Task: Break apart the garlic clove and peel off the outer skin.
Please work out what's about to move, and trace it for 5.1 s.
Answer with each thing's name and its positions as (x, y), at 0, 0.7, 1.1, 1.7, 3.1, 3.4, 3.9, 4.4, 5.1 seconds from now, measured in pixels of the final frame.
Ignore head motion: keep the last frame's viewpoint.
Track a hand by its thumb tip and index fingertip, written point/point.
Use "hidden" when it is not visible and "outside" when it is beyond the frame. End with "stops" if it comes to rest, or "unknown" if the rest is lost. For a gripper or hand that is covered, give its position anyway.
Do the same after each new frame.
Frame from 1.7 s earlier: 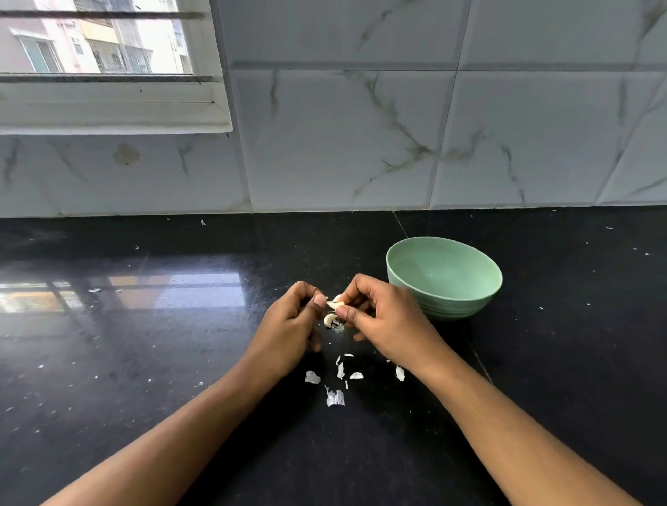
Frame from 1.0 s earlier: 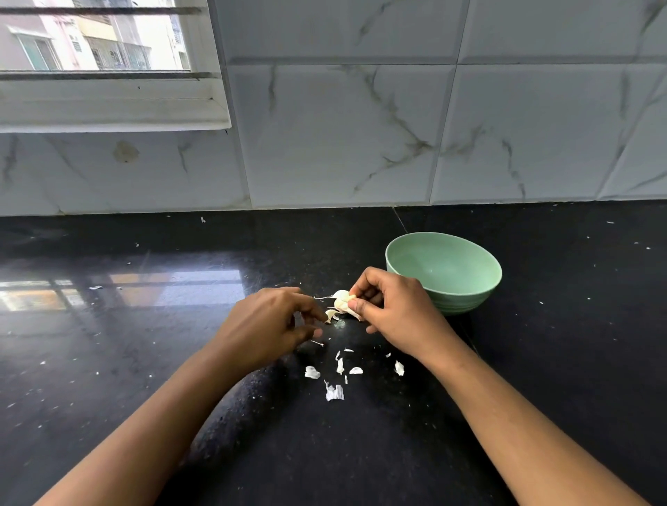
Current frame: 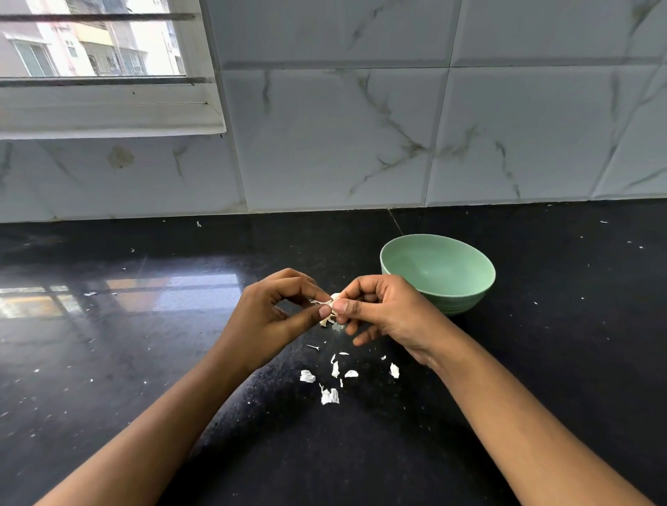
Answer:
left hand: (332, 311)/(331, 305) (330, 316)/(327, 320) (324, 308)/(328, 312) (322, 291)/(319, 295) (326, 301)/(322, 315) (321, 299)/(317, 309) (315, 335)/(333, 326) (327, 306)/(320, 315) (315, 316)/(326, 325)
right hand: (330, 305)/(333, 309) (329, 305)/(334, 324) (329, 301)/(347, 323) (324, 304)/(329, 290) (335, 301)/(335, 303) (338, 305)/(338, 306) (337, 320)/(339, 309) (335, 316)/(340, 303) (327, 323)/(329, 315)

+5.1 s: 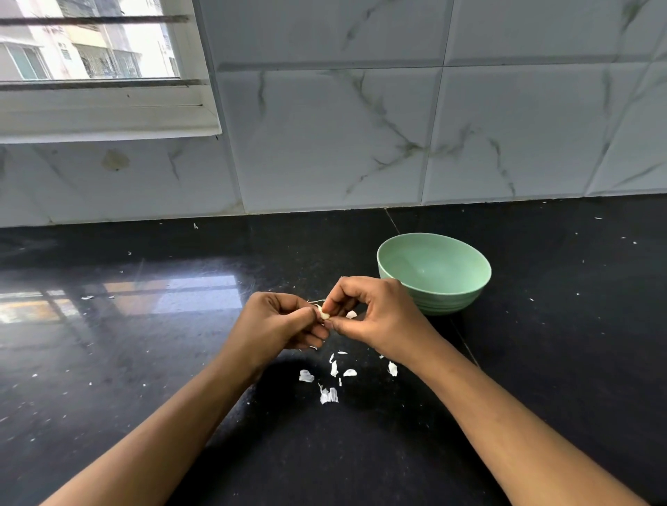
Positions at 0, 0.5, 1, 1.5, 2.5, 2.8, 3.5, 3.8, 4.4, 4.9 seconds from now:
small slender garlic clove: (322, 314) (328, 301) (328, 303) (329, 304) (343, 327) (342, 314) (344, 315) (341, 315) (339, 310) (333, 305)
left hand: (313, 316)/(324, 325) (317, 304)/(325, 290) (330, 313)/(327, 302) (326, 310)/(323, 309) (328, 330)/(330, 332) (327, 331)/(328, 334) (328, 351)/(328, 348) (338, 349)/(327, 344) (337, 326)/(328, 317) (333, 314)/(341, 303)
right hand: (324, 322)/(326, 315) (326, 311)/(334, 301) (331, 303)/(332, 301) (326, 301)/(332, 304) (332, 318)/(328, 332) (335, 308)/(330, 322) (336, 307)/(329, 318) (337, 304)/(334, 315) (337, 305)/(336, 306) (331, 300)/(333, 298)

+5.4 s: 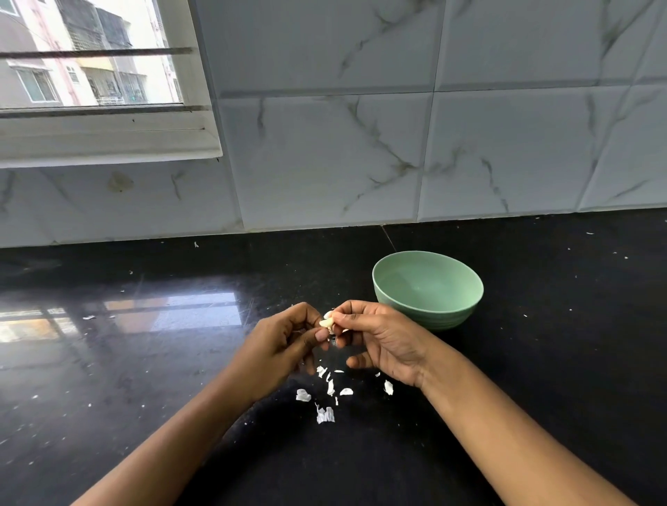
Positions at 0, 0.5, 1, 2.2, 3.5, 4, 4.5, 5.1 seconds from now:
small slender garlic clove: (327, 322) (332, 321) (312, 310) (322, 311) (322, 318) (319, 314) (314, 312) (324, 314)
left hand: (329, 328)/(326, 337) (334, 346)/(318, 345) (310, 320)/(319, 310) (321, 327)/(327, 306) (321, 325)/(327, 316) (317, 321)/(318, 310) (309, 321)/(306, 308) (315, 323)/(323, 314)
right hand: (326, 316)/(327, 320) (332, 311)/(335, 318) (336, 296)/(338, 331) (323, 315)/(329, 310) (324, 317)/(330, 325) (341, 296)/(352, 321) (321, 320)/(338, 312) (320, 318)/(338, 295)

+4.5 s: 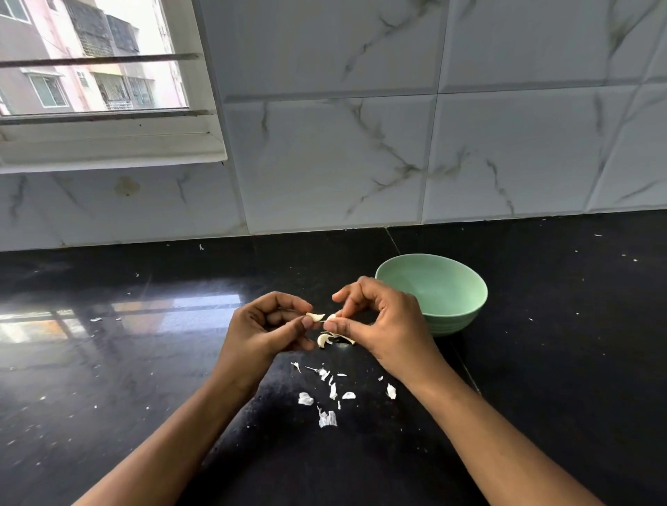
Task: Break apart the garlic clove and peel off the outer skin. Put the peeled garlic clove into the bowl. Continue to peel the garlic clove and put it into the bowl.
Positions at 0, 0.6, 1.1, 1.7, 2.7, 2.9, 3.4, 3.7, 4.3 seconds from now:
small slender garlic clove: (316, 316) (326, 318) (322, 321) (380, 263) (433, 316) stops
curved garlic clove: (323, 339) (323, 339) (323, 339) (323, 339) (323, 339) (323, 339) (323, 339) (321, 340) (303, 331)
light green bowl: (431, 293) (431, 293) (431, 293) (431, 293) (447, 300) (437, 296) stops
left hand: (311, 325)/(309, 312) (318, 326)/(326, 318) (316, 320)/(321, 333) (330, 275)/(327, 264) (390, 294)/(394, 253) (389, 287)/(389, 264) (300, 314)/(304, 306) (326, 333)/(316, 332) (305, 326)/(305, 328)
right hand: (323, 324)/(340, 315) (322, 322)/(340, 299) (320, 328)/(320, 318) (378, 272)/(380, 262) (434, 290)/(420, 284) (417, 291)/(413, 281) (351, 318)/(337, 316) (337, 334)/(336, 324) (335, 333)/(332, 328)

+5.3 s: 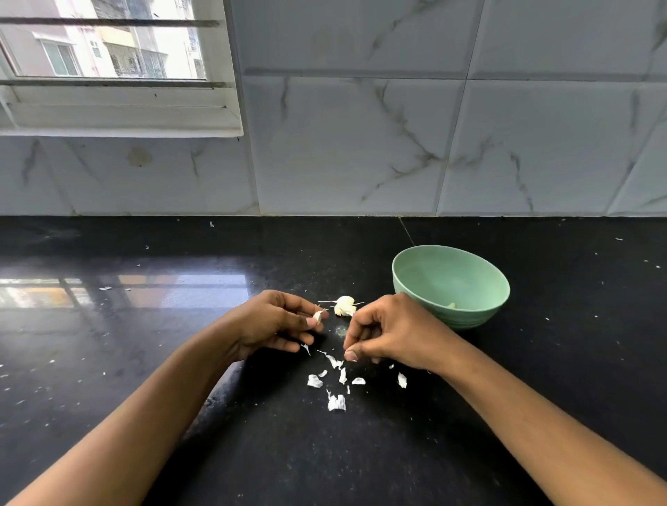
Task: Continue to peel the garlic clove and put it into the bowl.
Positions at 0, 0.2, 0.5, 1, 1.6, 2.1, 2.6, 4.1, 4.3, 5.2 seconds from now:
curved garlic clove: (318, 315) (324, 319) (338, 321) (356, 332) (360, 326) (351, 332) hidden (343, 316) (343, 306) (344, 304)
left hand: (316, 323)/(326, 318) (325, 328)/(334, 317) (337, 331)/(334, 319) (325, 332)/(331, 320) (310, 317)/(320, 306) (318, 329)/(306, 293) (314, 328)/(305, 290) (322, 298)/(336, 279) (335, 297)/(345, 287) (344, 313)/(347, 302)
right hand: (343, 359)/(347, 351) (339, 341)/(343, 326) (339, 324)/(341, 318) (356, 325)/(340, 323) (359, 327)/(356, 321) (348, 328)/(347, 327) (352, 334)/(351, 336) (345, 319)/(340, 313) (346, 310)/(349, 300) (347, 306)/(345, 309)

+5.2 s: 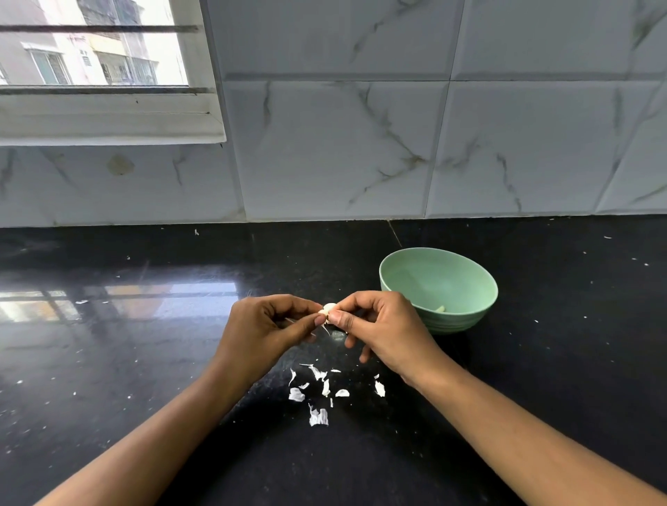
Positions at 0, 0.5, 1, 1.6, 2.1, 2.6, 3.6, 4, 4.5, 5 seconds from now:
curved garlic clove: (325, 313) (329, 314) (333, 317) (335, 318) (303, 293) (315, 305) (332, 316) (333, 318) (333, 318) (328, 312)
left hand: (324, 322)/(327, 311) (330, 328)/(329, 316) (335, 333)/(334, 319) (334, 328)/(337, 315) (307, 297)/(309, 290) (316, 311)/(319, 302) (330, 325)/(335, 312) (330, 324)/(333, 312) (331, 324)/(333, 316) (323, 316)/(329, 312)
right hand: (328, 316)/(327, 319) (332, 312)/(330, 316) (335, 315)/(336, 326) (331, 318)/(341, 327) (335, 333)/(342, 345) (346, 317)/(334, 315) (337, 314)/(339, 320) (341, 315)/(343, 324) (339, 322)/(336, 320) (334, 315)/(337, 313)

